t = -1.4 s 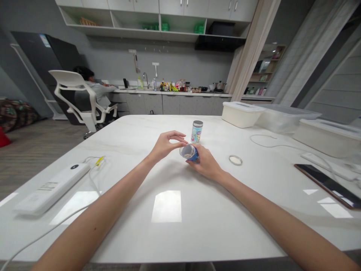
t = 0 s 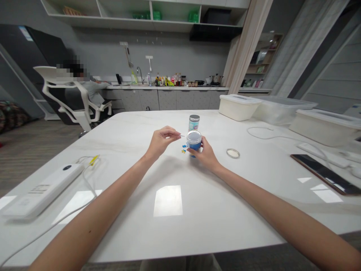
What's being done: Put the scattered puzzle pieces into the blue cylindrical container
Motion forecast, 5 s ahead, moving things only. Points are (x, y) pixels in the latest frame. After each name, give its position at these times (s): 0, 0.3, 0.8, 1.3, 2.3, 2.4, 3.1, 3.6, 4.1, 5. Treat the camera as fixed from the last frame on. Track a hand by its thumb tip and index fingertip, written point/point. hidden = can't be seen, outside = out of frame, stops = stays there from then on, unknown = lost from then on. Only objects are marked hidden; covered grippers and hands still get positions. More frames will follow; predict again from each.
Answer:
small blue puzzle piece: (184, 146) (184, 146) (184, 146) (184, 146) hidden hidden (181, 152) (177, 156) (175, 145) hidden
left hand: (182, 137)/(180, 136) (185, 137)/(187, 136) (180, 153)/(184, 150) (183, 156)/(183, 153) (188, 141)/(188, 142) (184, 137)/(184, 141) (180, 154)/(184, 154) (177, 155)/(178, 155) (176, 151)/(175, 148) (177, 145)/(180, 146)
right hand: (187, 148)/(193, 139) (184, 154)/(187, 140) (192, 145)/(200, 140) (191, 146)/(199, 141) (184, 156)/(186, 141) (184, 156)/(187, 141) (187, 151)/(192, 142) (189, 149)/(195, 141) (186, 154)/(190, 142) (189, 149)/(195, 142)

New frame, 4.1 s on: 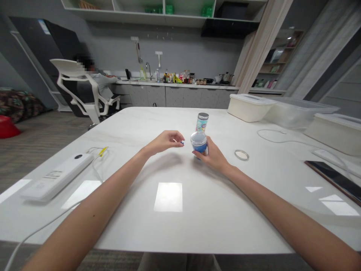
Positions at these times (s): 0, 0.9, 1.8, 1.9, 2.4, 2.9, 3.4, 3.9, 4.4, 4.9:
blue cylindrical container: (200, 145) (202, 144) (199, 145) (198, 147) (192, 148) (198, 147) (195, 148) (193, 149) (187, 141) (194, 148)
round metal lid: (241, 155) (241, 155) (241, 155) (241, 155) (241, 155) (241, 155) (241, 155) (241, 155) (237, 152) (232, 150)
small blue puzzle piece: (195, 145) (195, 145) (183, 160) (184, 158) (182, 143) hidden hidden hidden hidden hidden
small blue puzzle piece: (195, 142) (195, 142) (195, 142) (195, 142) (195, 142) (195, 142) (181, 150) hidden hidden hidden
left hand: (184, 148)/(182, 144) (184, 142)/(187, 143) (183, 164)/(185, 165) (183, 164)/(183, 164) (184, 141)/(180, 145) (176, 147)/(183, 146) (181, 150)/(179, 152) (183, 143)/(191, 136) (190, 150)/(182, 138) (195, 157)/(186, 138)
right hand: (194, 151)/(197, 140) (196, 147)/(202, 140) (194, 147)/(200, 141) (192, 149)/(198, 143) (188, 157)/(190, 144) (192, 148)/(197, 142) (190, 152)/(194, 142) (187, 157)/(189, 141) (210, 142)/(208, 136) (229, 155)/(226, 150)

